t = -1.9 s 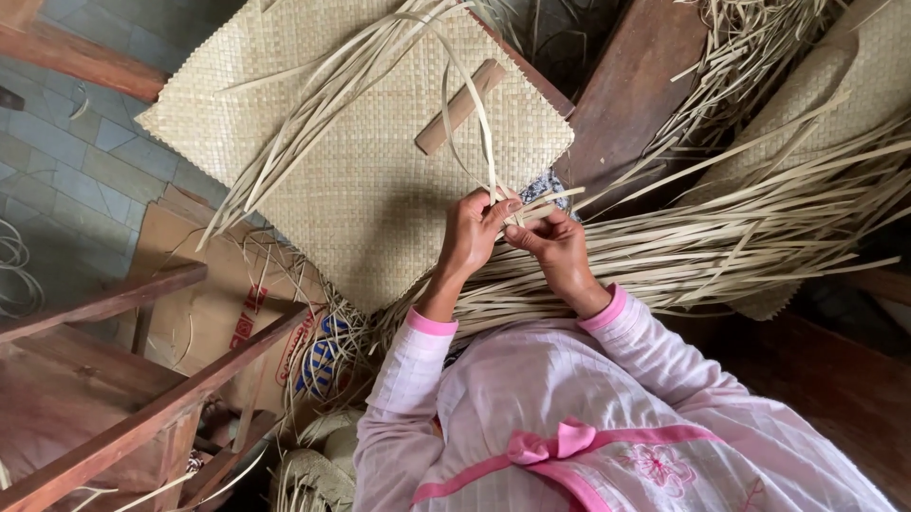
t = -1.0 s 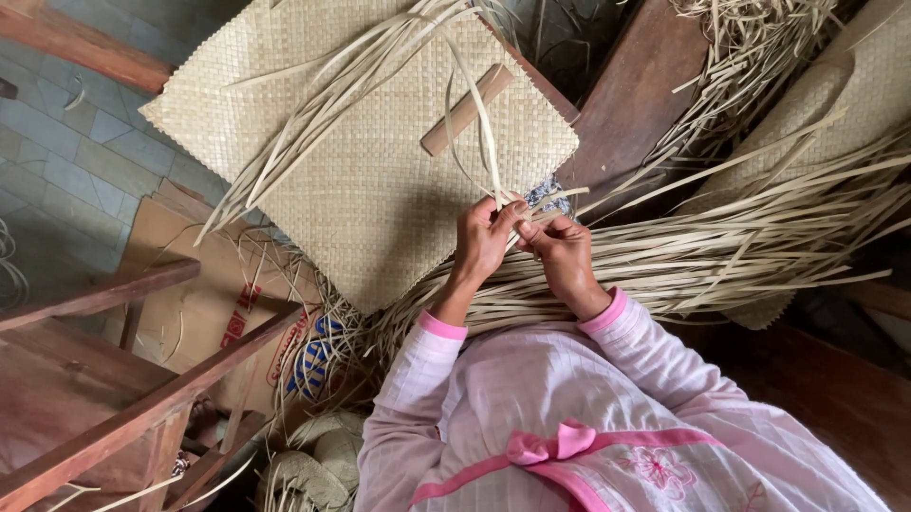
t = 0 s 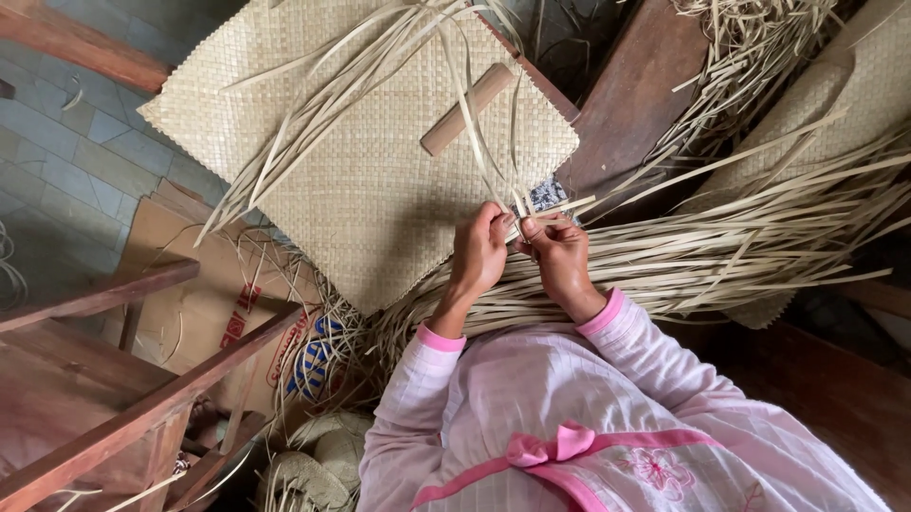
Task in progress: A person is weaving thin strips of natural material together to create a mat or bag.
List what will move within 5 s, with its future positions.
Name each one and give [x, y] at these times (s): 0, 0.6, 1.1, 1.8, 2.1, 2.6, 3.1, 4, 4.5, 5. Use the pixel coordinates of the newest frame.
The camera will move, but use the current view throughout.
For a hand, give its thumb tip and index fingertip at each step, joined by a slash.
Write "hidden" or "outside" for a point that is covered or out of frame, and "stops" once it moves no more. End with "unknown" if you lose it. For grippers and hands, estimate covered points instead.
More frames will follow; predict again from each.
small woven piece with long loose strips: [521, 216] [518, 228] [534, 219] [554, 210] [548, 207] [547, 228] [560, 221] [556, 219] [559, 196] [553, 187]
single thin straw strip: hidden hidden hidden hidden [427, 80] [476, 137] [115, 148] [359, 186] [366, 215] [394, 235]
left hand: [510, 216]/[510, 221] [502, 75]/[496, 83] outside [372, 78]/[374, 86] [438, 129]/[442, 129] [500, 178]/[497, 181] [198, 140]/[91, 148] [412, 176]/[398, 183] [478, 169]/[470, 167] [507, 192]/[510, 185]
right hand: [528, 217]/[529, 221] [517, 232]/[518, 237] [535, 218]/[532, 229] [555, 208]/[552, 215] [547, 207]/[541, 215] [542, 232]/[545, 236] [557, 231]/[560, 217] [544, 220]/[547, 220] [558, 192]/[559, 202] [559, 191]/[561, 209]

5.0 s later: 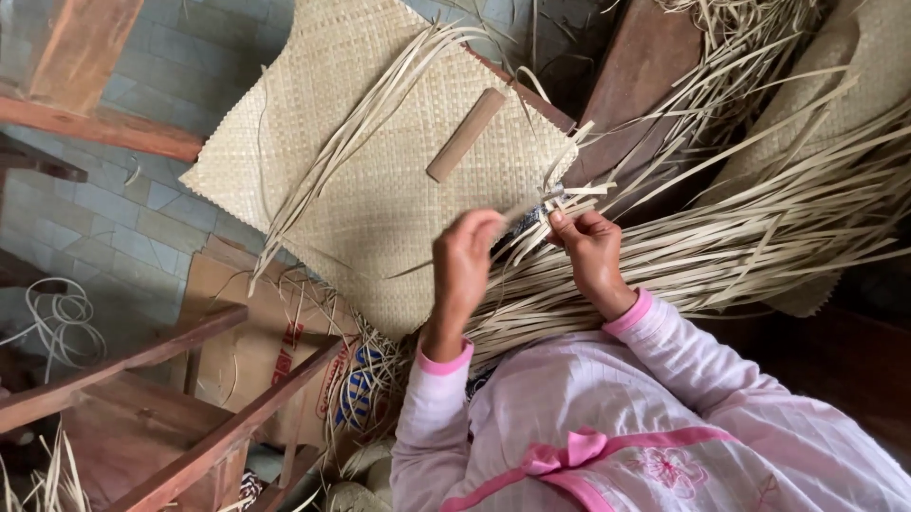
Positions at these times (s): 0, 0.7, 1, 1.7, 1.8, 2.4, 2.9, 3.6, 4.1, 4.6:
small woven piece with long loose strips: [549, 209] [540, 223] [539, 224] [537, 219] [538, 219] [539, 222] [536, 228] stops
single thin straw strip: [399, 273] [328, 263] [328, 264] [333, 263] [335, 264] [340, 268] [336, 272] [336, 273] stops
left hand: [500, 221]/[503, 215] [527, 231]/[534, 222] [529, 237]/[539, 224] [530, 235]/[536, 222] [531, 238]/[538, 224] [527, 240]/[533, 225] [523, 238]/[534, 222] [523, 241]/[535, 227] [529, 240]/[531, 230] [528, 245]/[529, 234]
right hand: [555, 212]/[561, 229] [537, 229]/[540, 235] [539, 234]/[543, 242] [545, 228]/[543, 231] [546, 228]/[544, 230] [544, 229]/[543, 237] [532, 234]/[541, 251] [534, 232]/[541, 249] [535, 232]/[550, 259] [533, 234]/[551, 264]

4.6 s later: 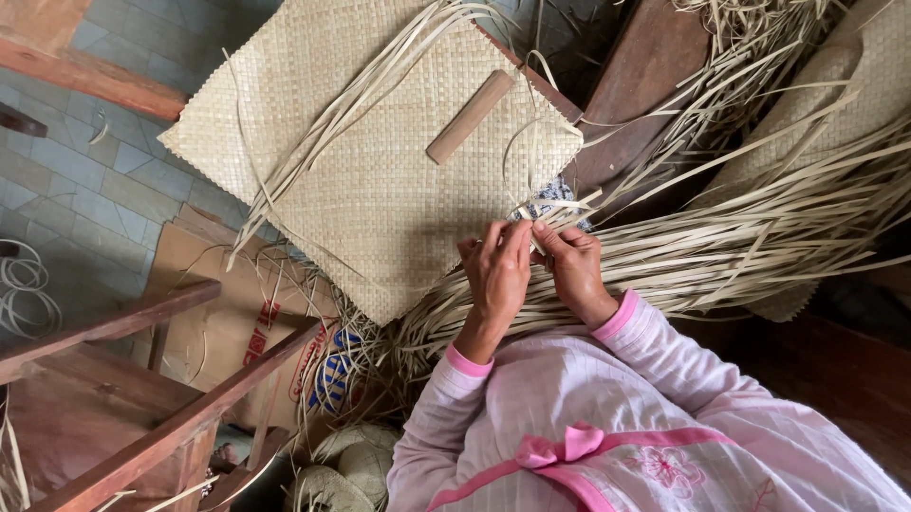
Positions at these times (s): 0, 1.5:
left hand: [529, 232]/[532, 222] [338, 26]/[342, 37]

